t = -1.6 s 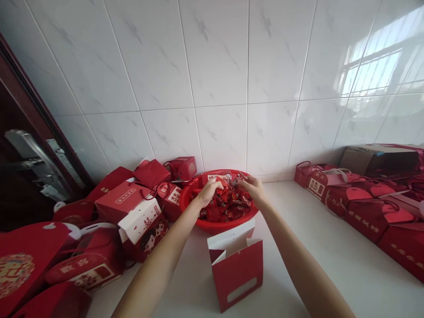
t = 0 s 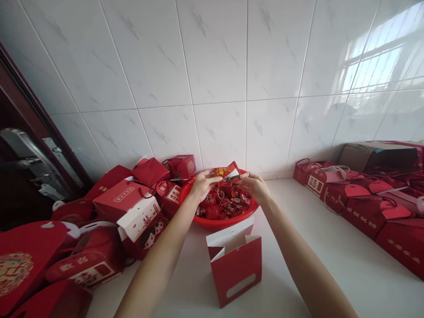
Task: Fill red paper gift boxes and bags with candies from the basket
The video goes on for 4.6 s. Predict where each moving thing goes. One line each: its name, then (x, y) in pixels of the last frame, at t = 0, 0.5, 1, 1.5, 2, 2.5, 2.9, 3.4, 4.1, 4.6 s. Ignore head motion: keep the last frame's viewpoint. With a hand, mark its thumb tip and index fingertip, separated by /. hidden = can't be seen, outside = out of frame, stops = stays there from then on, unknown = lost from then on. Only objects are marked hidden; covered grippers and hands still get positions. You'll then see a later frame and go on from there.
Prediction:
red snack packet with yellow candy: (229, 172) (227, 182) (233, 182) (245, 175) (244, 176) (242, 177) (249, 173) (247, 173) stops
left hand: (225, 179)/(222, 171) (228, 180)/(227, 175) (227, 176)/(227, 175) (224, 198)/(227, 192) (221, 182)/(224, 184) (228, 181)/(229, 176) (229, 182)/(231, 187) (229, 201)/(230, 201) (225, 177)/(228, 175) (225, 192)/(232, 195)
right hand: (239, 176)/(244, 179) (228, 188)/(230, 185) (232, 182)/(234, 181) (243, 172)/(244, 173) (242, 172)/(242, 174) (239, 172)/(239, 174) (245, 169)/(247, 171) (244, 168)/(246, 172) stops

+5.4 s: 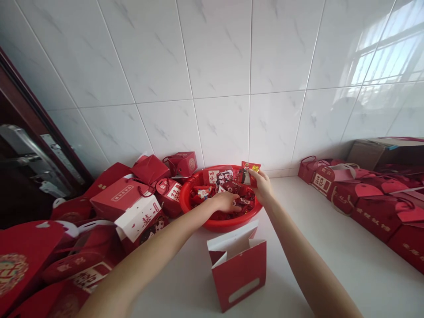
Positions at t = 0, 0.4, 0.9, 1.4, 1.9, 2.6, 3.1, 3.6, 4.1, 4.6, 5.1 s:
red paper gift bag with window: (238, 270) (238, 270) (238, 270) (238, 270) (238, 270) (240, 272) (239, 265) (239, 261) stops
red snack packet with yellow candy: (250, 172) (250, 172) (250, 172) (252, 173) (247, 209) (277, 224) (245, 222) (243, 214) (234, 213) (253, 202) (260, 197)
small red wrapped candies: hidden hidden (224, 182) (207, 179) (183, 205) (206, 244) (208, 237) (206, 234) (204, 233) (207, 226) hidden
left hand: (241, 210)/(239, 204) (232, 192)/(230, 199) (228, 180)/(225, 189) (220, 172)/(219, 179) (206, 187)/(203, 208) (234, 246)/(229, 255) (233, 258)/(232, 228) (232, 260)/(230, 226) (230, 257)/(230, 223) (224, 221)/(235, 217) (229, 232)/(245, 227)
right hand: (246, 168)/(248, 169) (246, 168)/(249, 170) (247, 168)/(248, 170) (250, 167)/(249, 168) (242, 205)/(247, 190) (265, 222)/(265, 203) (239, 225)/(247, 220) (239, 214)/(237, 205) (235, 209)/(232, 202) (253, 195)/(250, 187) (263, 190)/(259, 183)

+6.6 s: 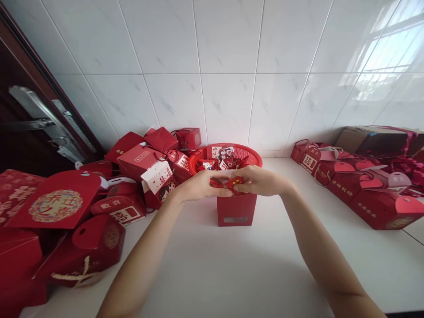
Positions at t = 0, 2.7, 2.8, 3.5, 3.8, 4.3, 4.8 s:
red paper gift bag with window: (236, 205) (237, 204) (236, 204) (237, 197) (237, 196) (240, 201) (240, 203)
red snack packet with yellow candy: (236, 184) (238, 215) (238, 216) (237, 212) (237, 214) stops
left hand: (234, 195)/(238, 177) (235, 189)/(240, 179) (236, 188)/(240, 179) (231, 188)/(236, 178) (230, 180)/(236, 173) (233, 181)/(234, 163) (233, 183)/(232, 178)
right hand: (235, 189)/(232, 193) (237, 186)/(232, 181) (239, 188)/(233, 182) (247, 166)/(246, 161) (249, 174)/(247, 177) (252, 177)/(251, 182) (252, 179)/(248, 180)

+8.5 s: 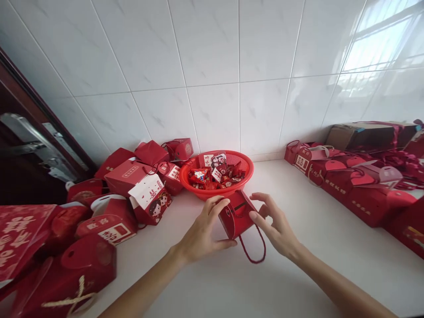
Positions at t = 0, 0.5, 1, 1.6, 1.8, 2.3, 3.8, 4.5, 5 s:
red gift box with cord handles and gold emblem: (237, 215) (229, 230) (224, 234) (223, 234) (205, 232) (208, 242) (245, 237) (241, 238) (234, 229)
left hand: (234, 242)/(229, 200) (226, 214)/(225, 229) (215, 212)/(218, 217) (204, 203)/(204, 215) (196, 198)/(196, 200) (202, 224)/(209, 200) (231, 231)/(228, 227) (239, 237)/(238, 208) (233, 258)/(233, 207)
right hand: (252, 211)/(249, 200) (244, 207)/(238, 206) (231, 214)/(225, 213) (227, 224)/(223, 213) (225, 229)/(219, 223) (219, 239)/(210, 227) (245, 219)/(229, 207) (251, 218)/(242, 206) (249, 210)/(236, 206)

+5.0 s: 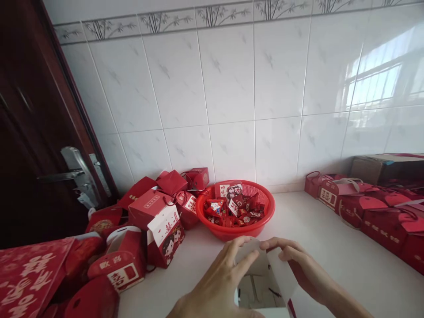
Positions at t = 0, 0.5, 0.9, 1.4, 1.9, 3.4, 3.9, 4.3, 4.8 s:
left hand: outside/(261, 250) outside/(250, 246) (269, 310)/(256, 258) (230, 213)/(232, 214) (235, 232)/(235, 229) (239, 215)/(242, 208) (237, 202)/(233, 186) (232, 194)/(231, 186) (232, 197)/(232, 190)
right hand: (281, 257)/(264, 250) (278, 252)/(262, 244) (247, 213)/(241, 208) (247, 228)/(241, 225) (239, 207)/(240, 207) (243, 201)/(242, 198) (241, 187)/(243, 184) (240, 188)/(242, 185) (236, 196)/(233, 198)

